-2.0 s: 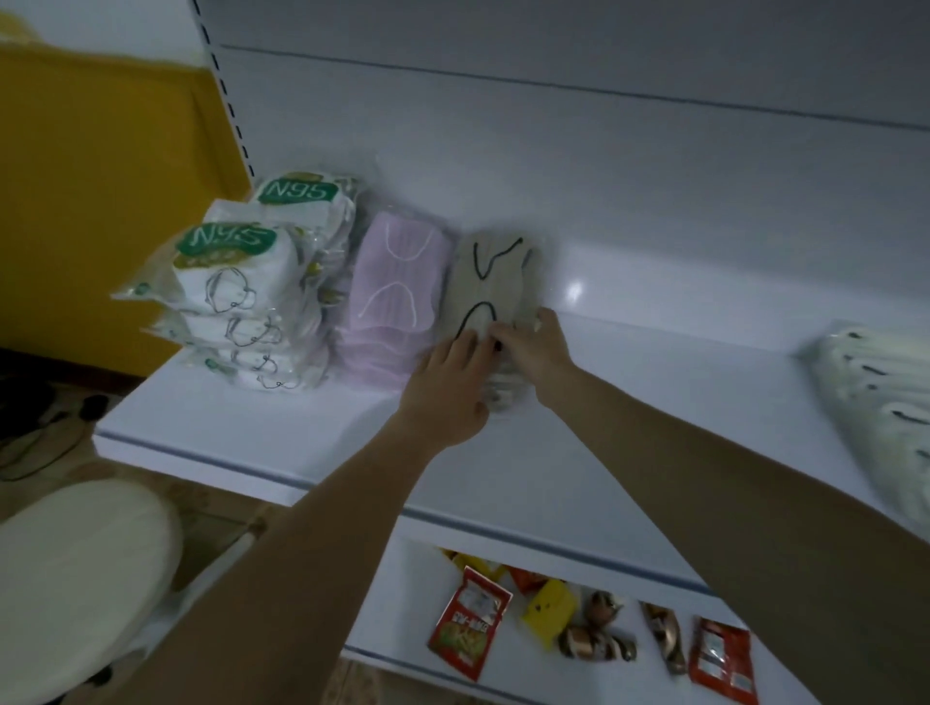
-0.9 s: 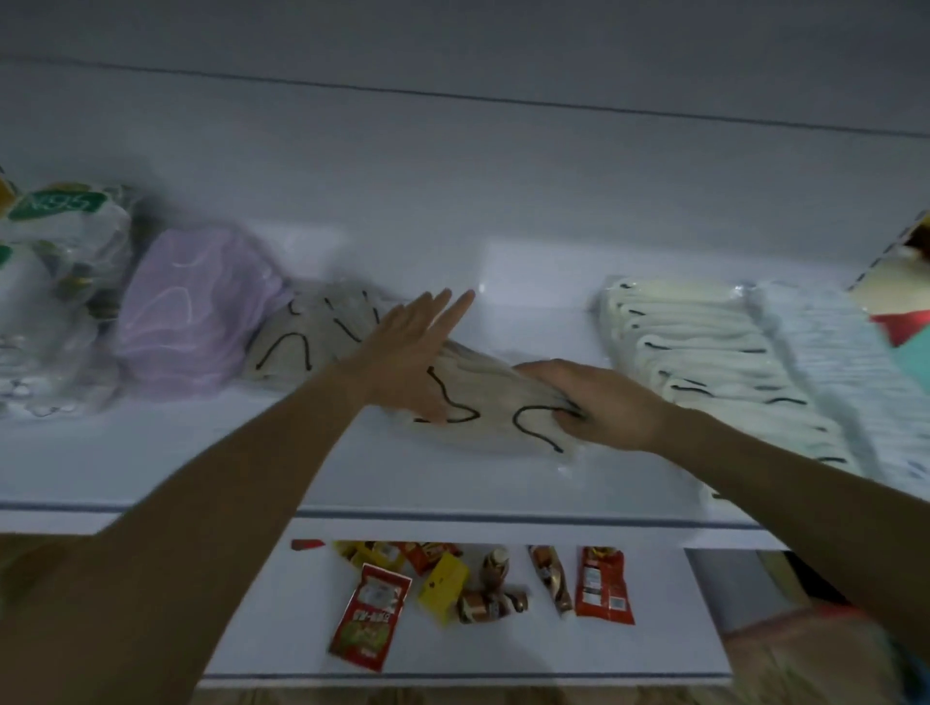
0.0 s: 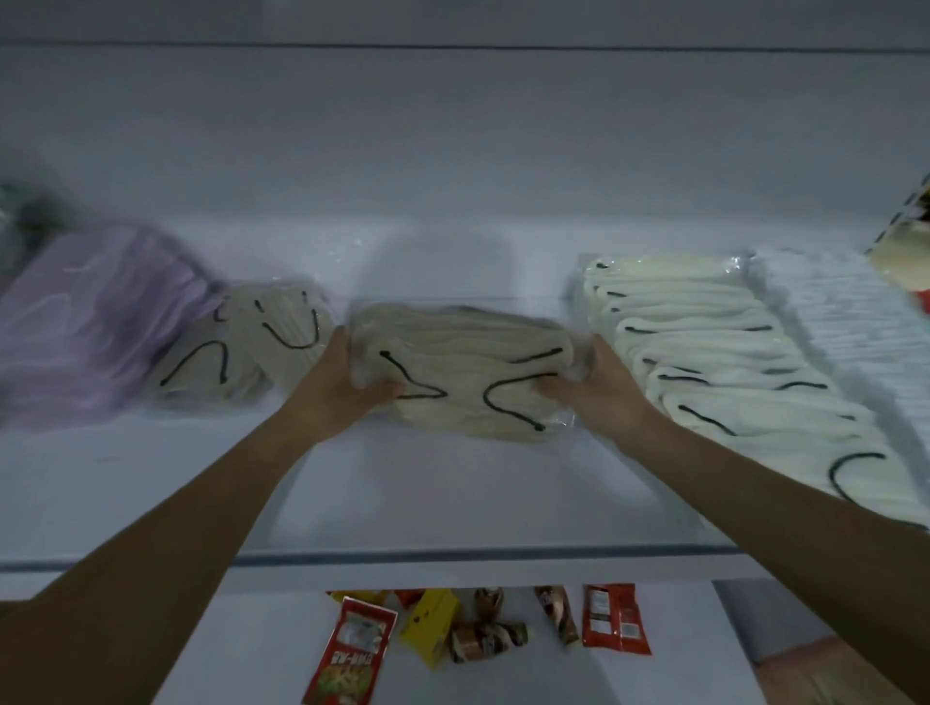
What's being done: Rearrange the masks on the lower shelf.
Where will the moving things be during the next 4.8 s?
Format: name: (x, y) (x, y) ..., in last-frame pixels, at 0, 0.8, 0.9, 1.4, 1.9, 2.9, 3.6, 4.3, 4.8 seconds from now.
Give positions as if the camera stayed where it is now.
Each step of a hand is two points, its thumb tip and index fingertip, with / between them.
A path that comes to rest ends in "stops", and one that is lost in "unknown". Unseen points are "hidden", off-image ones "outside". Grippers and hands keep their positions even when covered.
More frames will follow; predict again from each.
bundle of grey wrapped masks: (462, 371) (507, 302) (504, 308) (505, 321) (509, 335) (505, 312) stops
bundle of grey wrapped masks: (247, 346) (247, 346) (247, 346) (247, 346) (247, 346) (275, 357) (282, 348) (335, 340) (464, 395)
left hand: (406, 381)/(376, 321) (466, 320)/(404, 247) (477, 315)/(439, 237) (512, 354)/(484, 289) (516, 339)/(478, 289) (280, 389)/(227, 352) (190, 367)/(158, 337) (171, 362)/(145, 334) (368, 442)/(300, 287)
right hand: (520, 386)/(542, 359) (538, 295)/(530, 221) (519, 310)/(519, 253) (521, 331)/(513, 264) (520, 309)/(517, 276) (319, 372)/(326, 330) (224, 359)/(289, 341) (282, 339)/(340, 313) (454, 402)/(386, 297)

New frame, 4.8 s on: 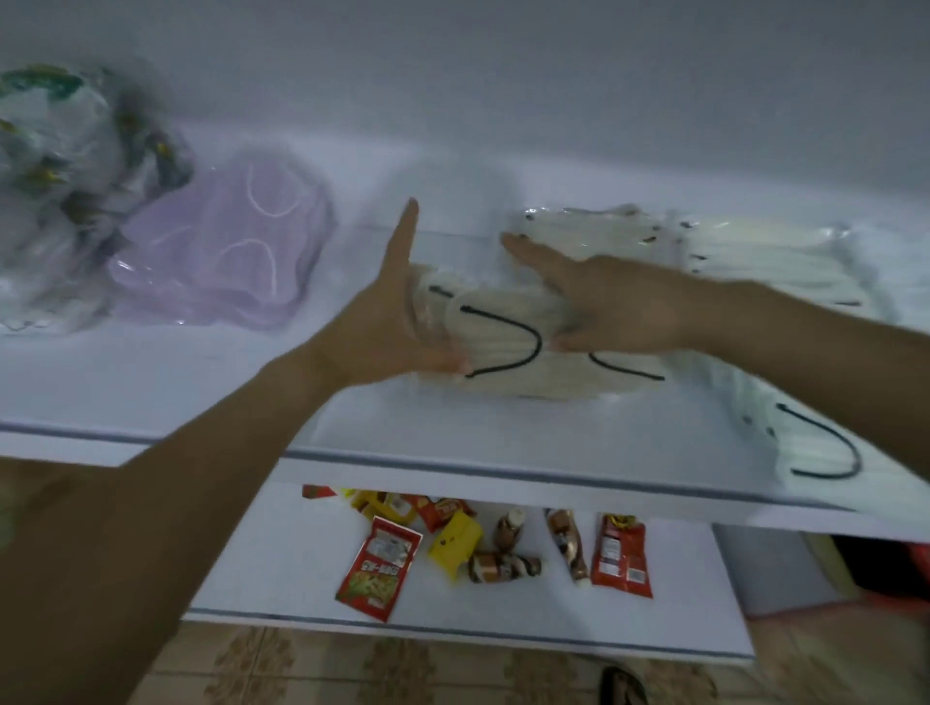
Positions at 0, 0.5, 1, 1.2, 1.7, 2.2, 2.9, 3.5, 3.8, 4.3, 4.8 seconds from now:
bundle of grey wrapped masks: (535, 337) (601, 340) (589, 386) (580, 383) (575, 395) (590, 388) (573, 397) (580, 383) stops
left hand: (472, 364)/(417, 206) (522, 342)/(467, 226) (568, 370)/(520, 350) (566, 379)/(528, 316) (565, 385)/(537, 320) (598, 425)/(539, 340) (545, 353)/(503, 290) (617, 438)/(600, 380) (611, 435)/(595, 384) (603, 446)/(600, 382) (598, 433)/(587, 393)
right hand: (555, 336)/(504, 225) (635, 339)/(631, 247) (631, 414)/(598, 340) (609, 399)/(604, 327) (602, 401)/(594, 336) (720, 412)/(731, 370) (581, 386)/(594, 323) (633, 279)/(618, 266) (621, 281)/(615, 295) (610, 285)/(607, 263) (607, 338)/(607, 320)

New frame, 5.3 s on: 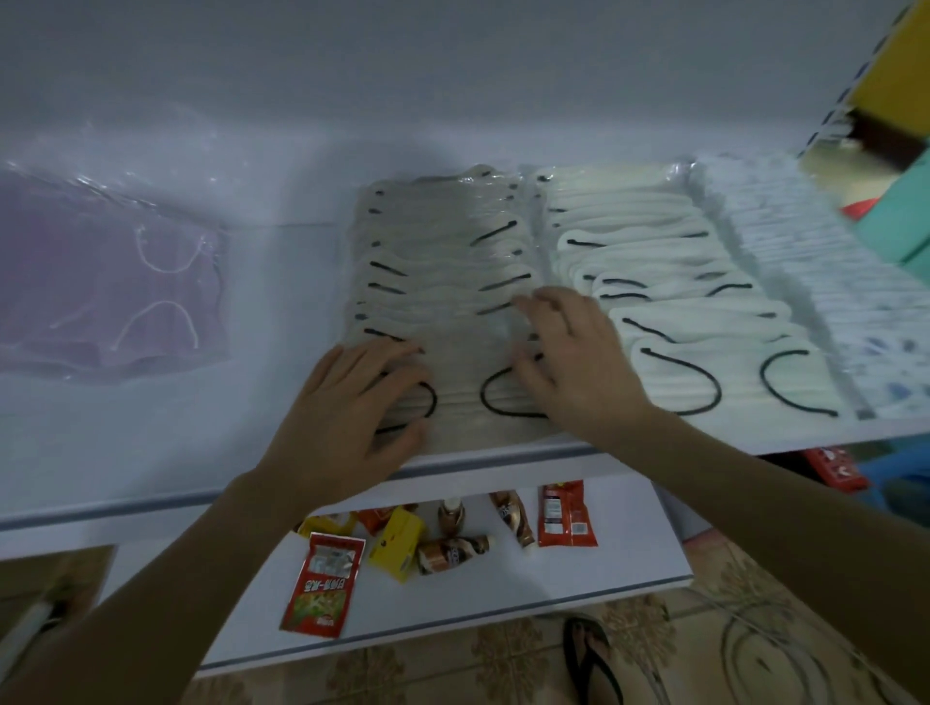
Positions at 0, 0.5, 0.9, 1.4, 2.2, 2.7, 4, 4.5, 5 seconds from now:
bundle of purple wrapped masks: (105, 276) (105, 276) (105, 276) (128, 274) (102, 270) (87, 266) (182, 235) (201, 304) (228, 319)
left hand: (421, 417)/(425, 375) (342, 401)/(345, 349) outside (4, 290)/outside outside outside (140, 278)/(30, 239) (70, 312)/(46, 136) (80, 323)/(110, 227)
right hand: (516, 343)/(524, 308) (496, 317)/(509, 275) (105, 361)/(146, 293) (150, 295)/(203, 257) (52, 287)/(135, 232) outside/(107, 230) (137, 251)/(176, 120) (172, 316)/(91, 169) (183, 332)/(195, 183)

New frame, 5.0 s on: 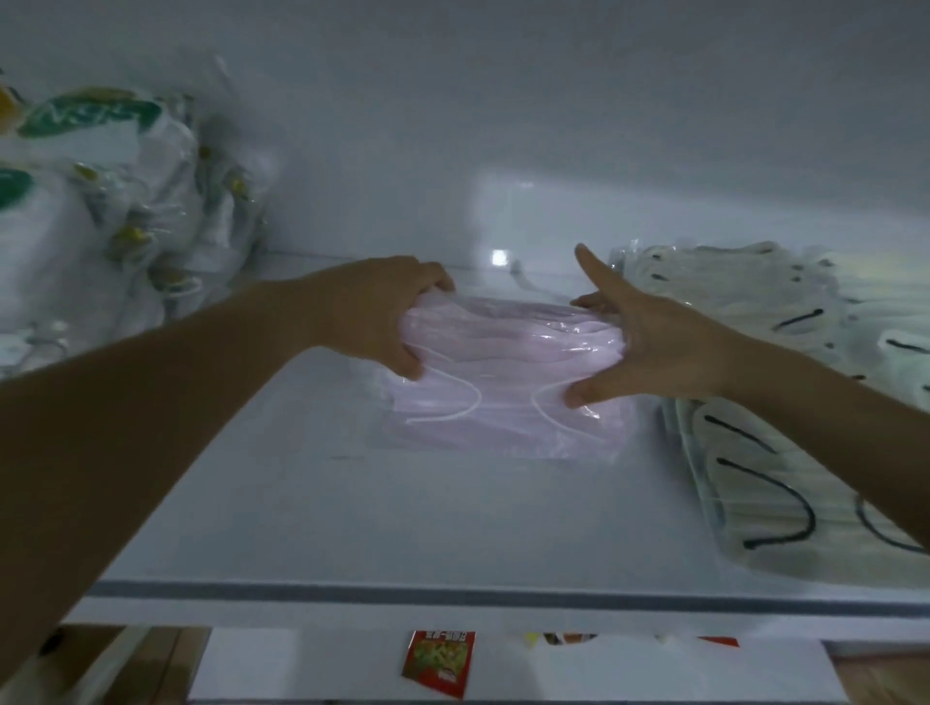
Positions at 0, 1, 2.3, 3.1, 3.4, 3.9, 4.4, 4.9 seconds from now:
bundle of purple wrapped masks: (509, 371) (538, 267) (521, 305) (517, 323) (514, 324) (509, 345) (501, 362) (509, 373)
left hand: (425, 369)/(453, 272) (481, 272)/(401, 194) (513, 377)/(494, 338) (521, 405)/(492, 321) (517, 329)/(479, 260) (493, 333)/(467, 292) (448, 254)/(415, 210) (477, 285)/(437, 232)
right hand: (562, 403)/(572, 245) (594, 262)/(621, 152) (511, 238)/(521, 192) (530, 371)/(550, 305) (542, 316)/(558, 263) (542, 327)/(543, 295) (582, 263)/(587, 224) (579, 254)/(582, 218)

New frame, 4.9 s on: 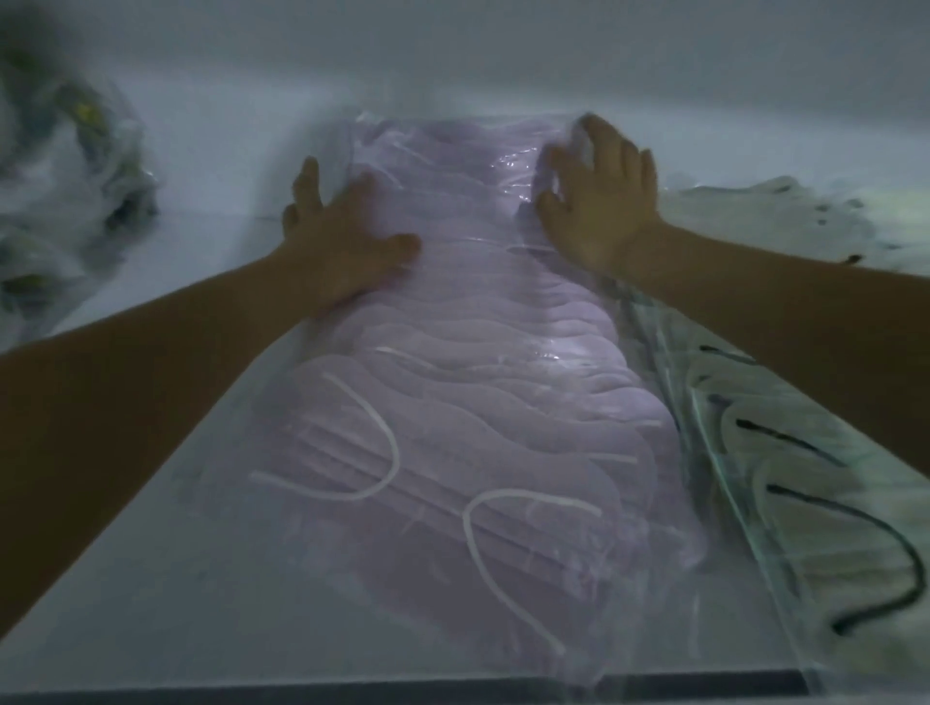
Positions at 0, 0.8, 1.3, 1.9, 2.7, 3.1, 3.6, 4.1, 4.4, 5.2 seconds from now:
bundle of purple wrapped masks: (472, 356) (477, 387) (476, 362) (472, 353) (449, 385) (289, 348) stops
stack of N95 mask packs: outside outside outside outside outside outside outside outside outside (273, 176)
left hand: (413, 238)/(363, 174) (450, 633)/(419, 367) (470, 666)/(430, 383) (416, 187)/(375, 168) (267, 339)/(223, 243) unknown
right hand: (544, 193)/(548, 150) (576, 593)/(547, 424) (532, 550)/(529, 384) (531, 226)/(522, 161) (388, 393)/(402, 273) unknown

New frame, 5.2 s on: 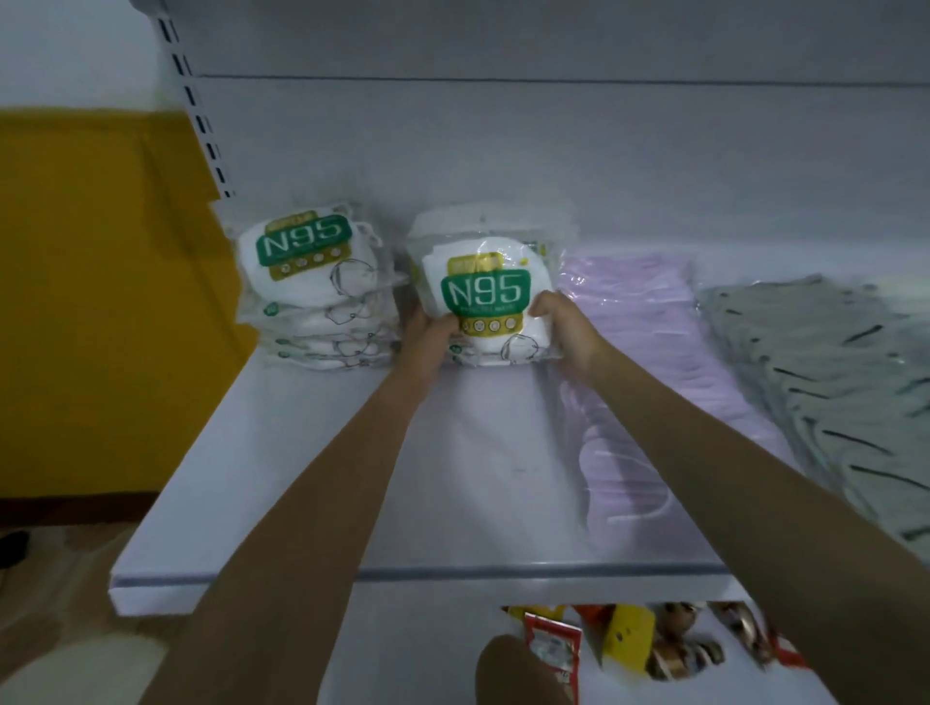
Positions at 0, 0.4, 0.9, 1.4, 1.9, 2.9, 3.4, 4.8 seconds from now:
stack of N95 mask packs: (487, 294) (484, 329) (484, 363) (472, 373) (476, 374) (484, 389) (480, 373) (469, 417)
left hand: (458, 324)/(454, 290) (460, 306)/(413, 296) (462, 388)/(435, 335) (451, 359)/(436, 346) (464, 352)/(453, 328) (422, 371)/(367, 369) (447, 423)/(413, 370) (422, 487)/(364, 407)
right hand: (524, 306)/(514, 299) (508, 319)/(510, 327) (519, 397)/(536, 360) (476, 366)/(488, 349) (490, 300)/(522, 284) (521, 307)/(561, 275) (501, 423)/(539, 360) (521, 471)/(567, 385)

